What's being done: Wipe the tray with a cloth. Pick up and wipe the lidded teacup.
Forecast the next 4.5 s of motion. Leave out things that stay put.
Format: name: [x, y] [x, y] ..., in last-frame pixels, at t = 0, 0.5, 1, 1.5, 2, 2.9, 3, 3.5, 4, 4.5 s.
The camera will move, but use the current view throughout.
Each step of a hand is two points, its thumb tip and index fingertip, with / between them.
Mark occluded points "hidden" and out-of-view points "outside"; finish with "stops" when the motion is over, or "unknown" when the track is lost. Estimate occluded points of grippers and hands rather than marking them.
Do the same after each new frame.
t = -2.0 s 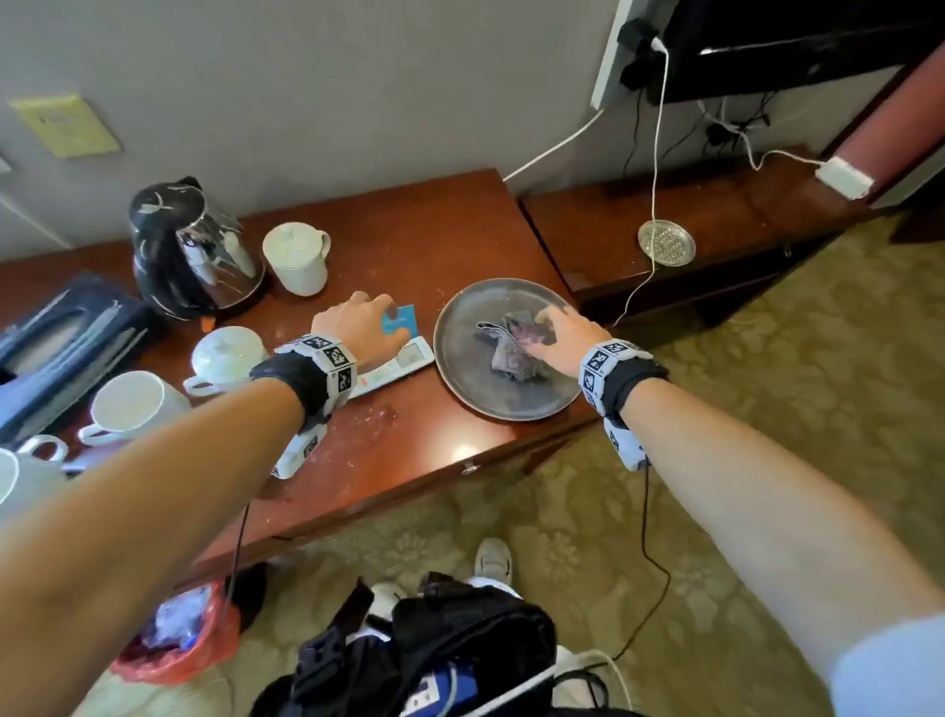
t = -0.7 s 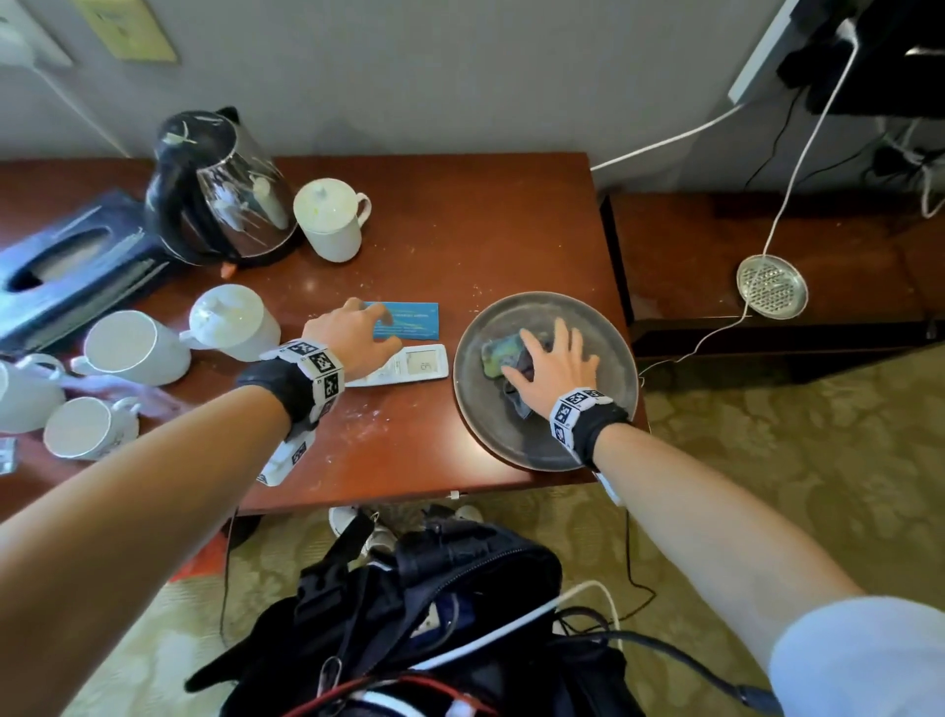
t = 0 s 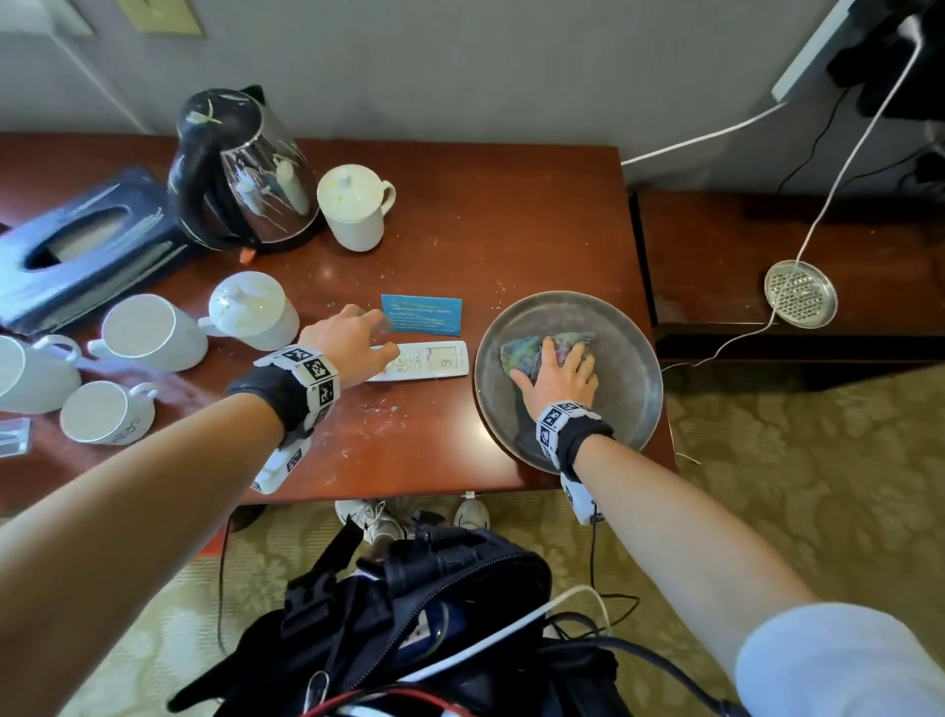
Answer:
grey-green cloth: [540, 355] [531, 345] [454, 256] [406, 234] [429, 227] [451, 252] [451, 251] [440, 220] [443, 229] [436, 224]
white teacup: [356, 219] [356, 219] [356, 219] [356, 219] [359, 215] [386, 217] [378, 218] [386, 242] [420, 274] [418, 273]
white teacup lid: [350, 192] [350, 192] [350, 192] [350, 192] [349, 189] [379, 197] [370, 195] [380, 216] [418, 249] [414, 251]
left hand: [396, 339]/[390, 320] [394, 330]/[388, 314] [337, 275]/[323, 251] [293, 256]/[269, 212] [363, 226]/[306, 167] [381, 224]/[343, 173] [377, 220]/[335, 176] [384, 237]/[354, 195] [421, 273]/[403, 230] [420, 272]/[402, 223]
right hand: [514, 371]/[552, 340] [537, 365]/[535, 335] [466, 258]/[462, 229] [411, 230]/[408, 203] [431, 225]/[430, 201] [450, 250]/[455, 230] [451, 249]/[457, 229] [443, 216]/[443, 194] [425, 212]/[422, 208] [428, 203]/[421, 204]

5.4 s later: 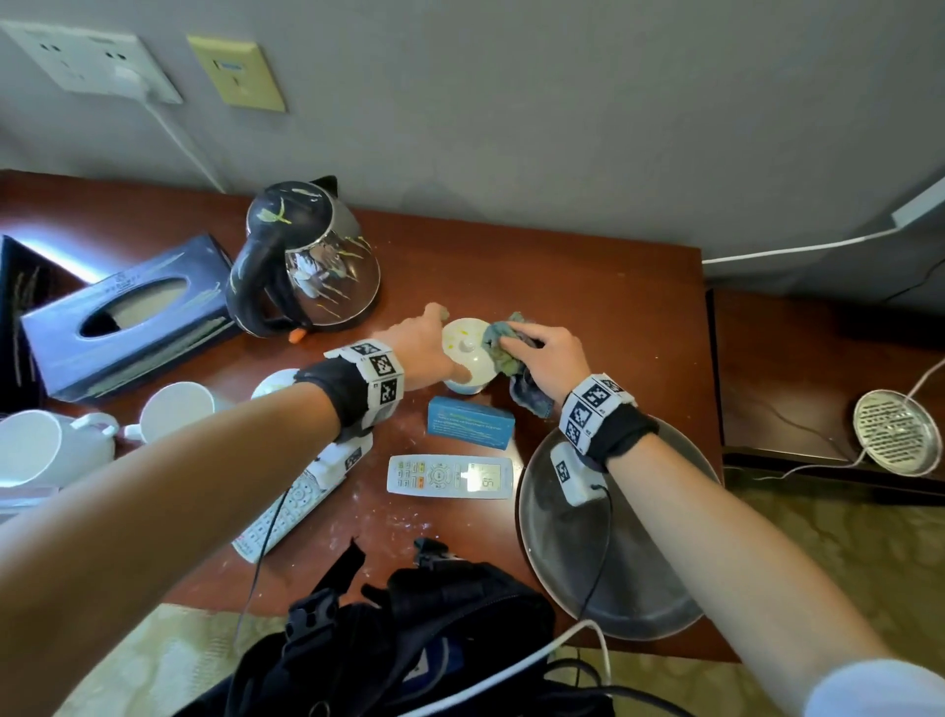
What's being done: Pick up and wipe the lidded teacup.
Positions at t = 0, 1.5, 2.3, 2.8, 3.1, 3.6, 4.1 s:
grey-green cloth: [509, 355] [487, 324] [488, 331] [517, 357] [498, 329] [505, 360] [517, 365]
left hand: [466, 376]/[442, 316] [476, 378]/[448, 332] [470, 377]/[453, 330] [462, 374]/[460, 315] [472, 383]/[447, 333] [474, 380]/[462, 329] [464, 376]/[464, 321]
right hand: [502, 338]/[503, 325] [478, 308]/[471, 307] [480, 309]/[474, 307] [513, 344]/[510, 329] [485, 316]/[518, 266] [503, 346]/[495, 316] [515, 349]/[506, 327]

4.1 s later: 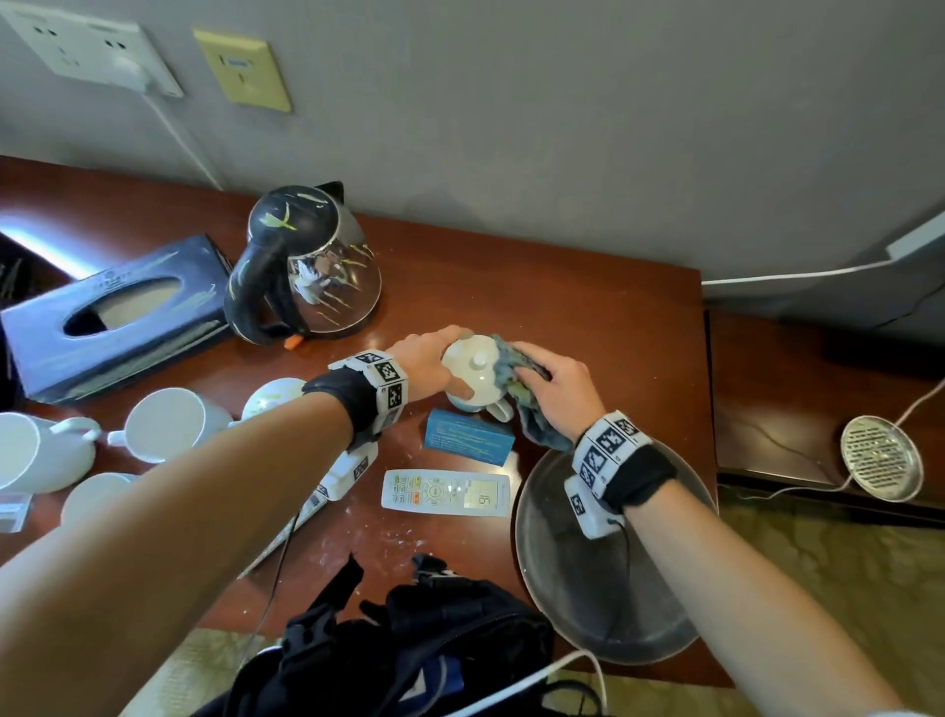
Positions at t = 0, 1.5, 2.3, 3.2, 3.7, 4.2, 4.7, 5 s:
grey-green cloth: [520, 383] [513, 385] [490, 350] [519, 344] [509, 378] [507, 375] [512, 369] [552, 379]
left hand: [466, 392]/[467, 334] [474, 394]/[457, 347] [475, 391]/[456, 344] [469, 386]/[460, 328] [478, 394]/[453, 349] [479, 396]/[459, 343] [487, 400]/[462, 333] [489, 365]/[476, 348]
right hand: [519, 366]/[509, 343] [513, 372]/[503, 348] [485, 332]/[475, 320] [518, 321]/[512, 305] [503, 357]/[495, 338] [501, 355]/[495, 332] [513, 340]/[512, 323] [554, 350]/[555, 334]

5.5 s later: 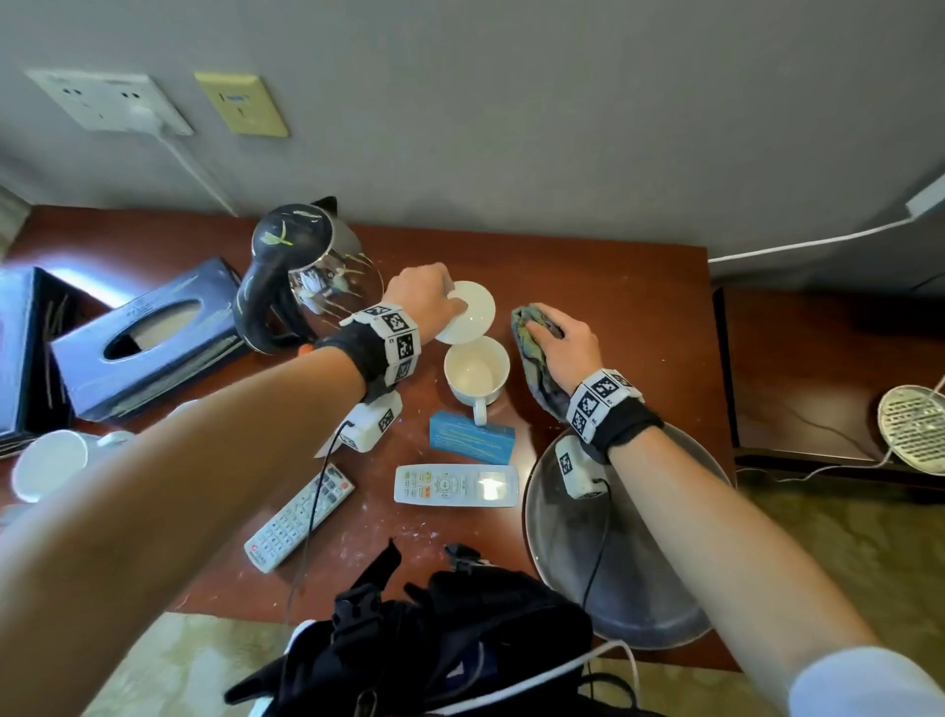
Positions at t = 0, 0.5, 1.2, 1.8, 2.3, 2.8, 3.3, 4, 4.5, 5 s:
grey-green cloth: [533, 352] [529, 356] [539, 362] [572, 386] [548, 387] [523, 343] [533, 357] [520, 338] [527, 361] [540, 366]
white teacup: [477, 371] [477, 371] [477, 371] [527, 386] [505, 365] [507, 365] [504, 366] [499, 365] [500, 363] [510, 364]
white teacup lid: [464, 312] [449, 313] [449, 329] stops
left hand: [463, 301]/[447, 291] [448, 307]/[432, 301] [466, 316]/[448, 307] [529, 403]/[520, 341] [491, 368]/[480, 359] [499, 354]/[495, 362] [503, 354]/[483, 350] [506, 384]/[474, 342] [511, 385]/[486, 315] [519, 390]/[496, 317]
right hand: [530, 322]/[532, 306] [525, 327]/[526, 314] [535, 331]/[538, 316] [573, 356]/[576, 339] [546, 361]/[546, 347] [518, 339]/[526, 314] [536, 328]/[532, 317] [517, 320]/[511, 305] [524, 339]/[520, 316] [539, 331]/[542, 313]

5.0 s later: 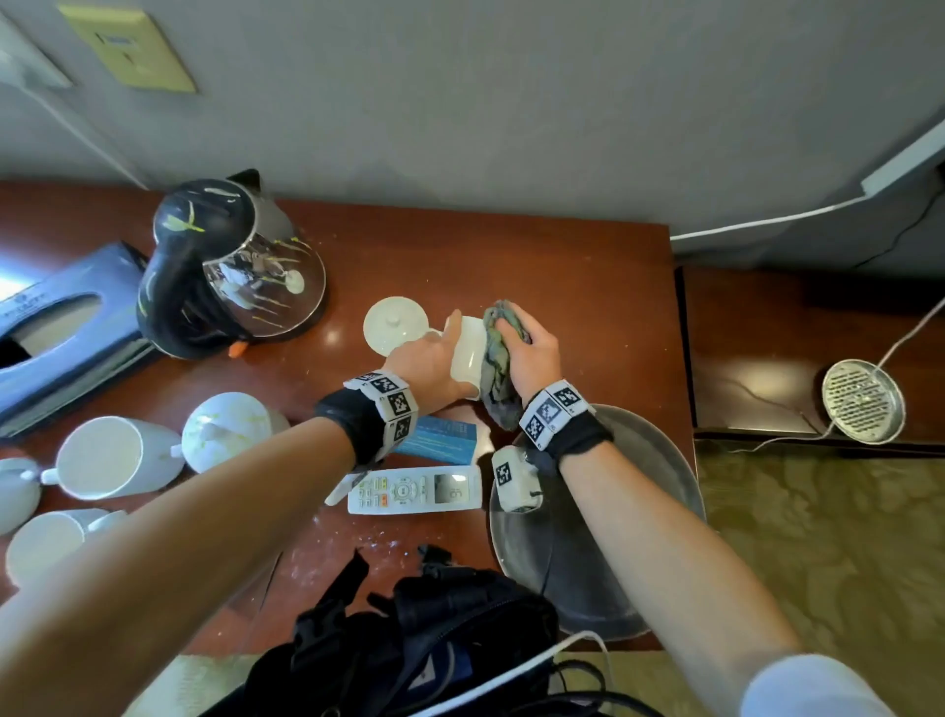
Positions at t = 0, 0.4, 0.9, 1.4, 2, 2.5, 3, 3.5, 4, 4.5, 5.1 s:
grey-green cloth: [501, 359] [524, 364] [515, 357] [527, 349] [524, 332] [501, 293] [492, 285] [531, 337] [497, 293] [506, 292] [519, 308]
white teacup: [470, 355] [490, 363] [477, 361] [483, 337] [479, 304] [456, 301] [451, 298] [477, 319] [459, 311] [455, 304] [464, 295]
left hand: [480, 386]/[452, 307] [506, 400]/[486, 316] [494, 367]/[459, 320] [487, 367]/[461, 308] [497, 349]/[461, 261] [480, 322]/[458, 259] [478, 334]/[451, 252] [492, 368]/[450, 260] [487, 342]/[446, 285] [471, 341]/[432, 262] [482, 332]/[456, 236]
right hand: [499, 322]/[502, 302] [522, 337]/[520, 306] [512, 328]/[512, 298] [526, 309]/[525, 294] [539, 274]/[524, 273] [499, 286]/[494, 251] [496, 271]/[487, 244] [522, 267]/[510, 276] [494, 276]/[488, 250] [497, 249]/[484, 242] [513, 239]/[510, 238]

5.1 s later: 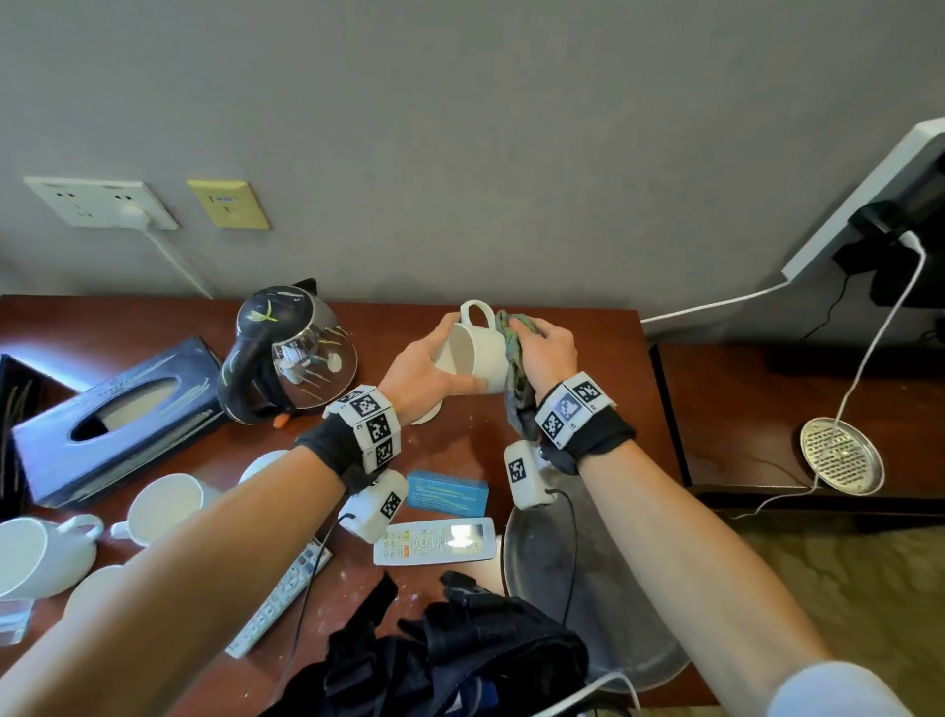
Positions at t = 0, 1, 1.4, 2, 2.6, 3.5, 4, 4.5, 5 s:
grey-green cloth: [517, 370] [521, 367] [529, 376] [533, 367] [526, 341] [517, 385] [486, 364] [489, 356] [520, 381]
white teacup: [474, 358] [479, 365] [488, 366] [482, 367] [489, 379] [472, 367] [459, 366] [459, 360] [473, 361]
left hand: [489, 383]/[466, 316] [500, 384]/[466, 337] [506, 388]/[477, 334] [490, 398]/[467, 336] [492, 393]/[472, 347] [479, 391]/[447, 324] [474, 380]/[459, 349] [486, 395]/[460, 328] [483, 396]/[461, 334]
right hand: [509, 317]/[507, 318] [528, 328]/[520, 319] [535, 340]/[534, 328] [533, 326]/[524, 344] [510, 335]/[516, 329] [511, 330]/[498, 333] [480, 347]/[469, 317] [483, 328]/[471, 311] [518, 326]/[507, 315]

